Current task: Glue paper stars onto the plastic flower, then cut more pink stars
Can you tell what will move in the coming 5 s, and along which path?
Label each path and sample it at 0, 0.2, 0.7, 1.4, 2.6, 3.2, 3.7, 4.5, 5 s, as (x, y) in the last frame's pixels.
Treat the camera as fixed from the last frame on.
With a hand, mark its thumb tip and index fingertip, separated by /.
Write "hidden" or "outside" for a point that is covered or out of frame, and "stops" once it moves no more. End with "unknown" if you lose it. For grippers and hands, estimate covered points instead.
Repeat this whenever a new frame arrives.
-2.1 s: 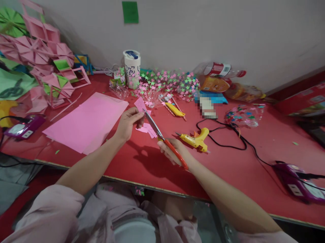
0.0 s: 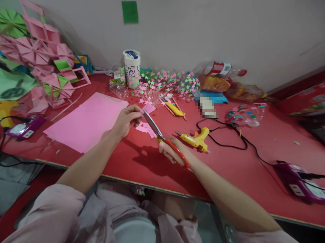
small pink paper strip: (148, 109) (149, 109) (148, 109) (152, 110) (152, 114) (150, 116) (150, 116) (151, 114) (152, 109)

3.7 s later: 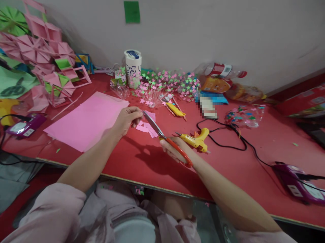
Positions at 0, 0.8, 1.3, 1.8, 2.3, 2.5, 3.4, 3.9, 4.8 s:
red and yellow handled scissors: (165, 138) (165, 137) (164, 137) (163, 137) (163, 137) (162, 137) (172, 125) (189, 119) (176, 126)
small pink paper strip: (151, 116) (152, 114) (153, 109) (153, 108) (153, 108) (152, 108) (154, 122) (174, 124) (162, 131)
left hand: (142, 114)/(141, 117) (143, 112)/(141, 115) (145, 114)/(142, 118) (145, 115)/(142, 118) (145, 114)/(142, 117) (145, 114)/(142, 118) (151, 121)/(148, 124) (163, 131)/(160, 134) (163, 135)/(159, 138)
right hand: (157, 141)/(167, 150) (156, 142)/(165, 151) (156, 142)/(164, 151) (156, 139)/(164, 151) (156, 139)/(164, 151) (155, 139)/(164, 151) (161, 133)/(169, 140) (176, 124)/(179, 128) (166, 133)/(169, 136)

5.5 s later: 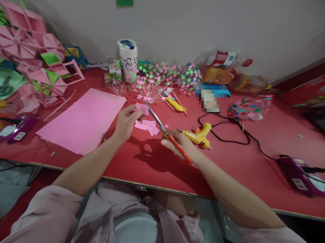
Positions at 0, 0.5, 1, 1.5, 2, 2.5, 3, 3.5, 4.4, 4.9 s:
small pink paper strip: (142, 109) (141, 108) (142, 108) (142, 108) (142, 108) (142, 109) (144, 109) (144, 109) (142, 107) (138, 103)
left hand: (142, 110)/(143, 114) (141, 110)/(144, 114) (142, 110)/(144, 114) (142, 110)/(144, 114) (142, 110)/(144, 113) (140, 107)/(141, 110) (144, 111)/(142, 115) (143, 110)/(142, 115) (141, 107)/(139, 112) (141, 103)/(140, 109)
right hand: (156, 142)/(168, 144) (158, 142)/(166, 148) (158, 139)/(165, 148) (158, 138)/(166, 148) (158, 141)/(166, 148) (157, 141)/(165, 146) (157, 139)/(163, 150) (157, 139)/(164, 149) (156, 139)/(167, 147) (155, 139)/(170, 145)

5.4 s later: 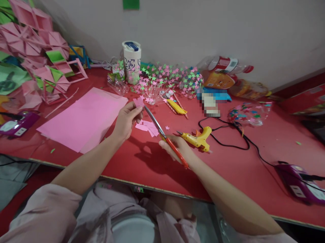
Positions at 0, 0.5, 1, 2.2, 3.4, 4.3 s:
small pink paper strip: (139, 103) (140, 104) (141, 103) (141, 104) (145, 109) (143, 104)

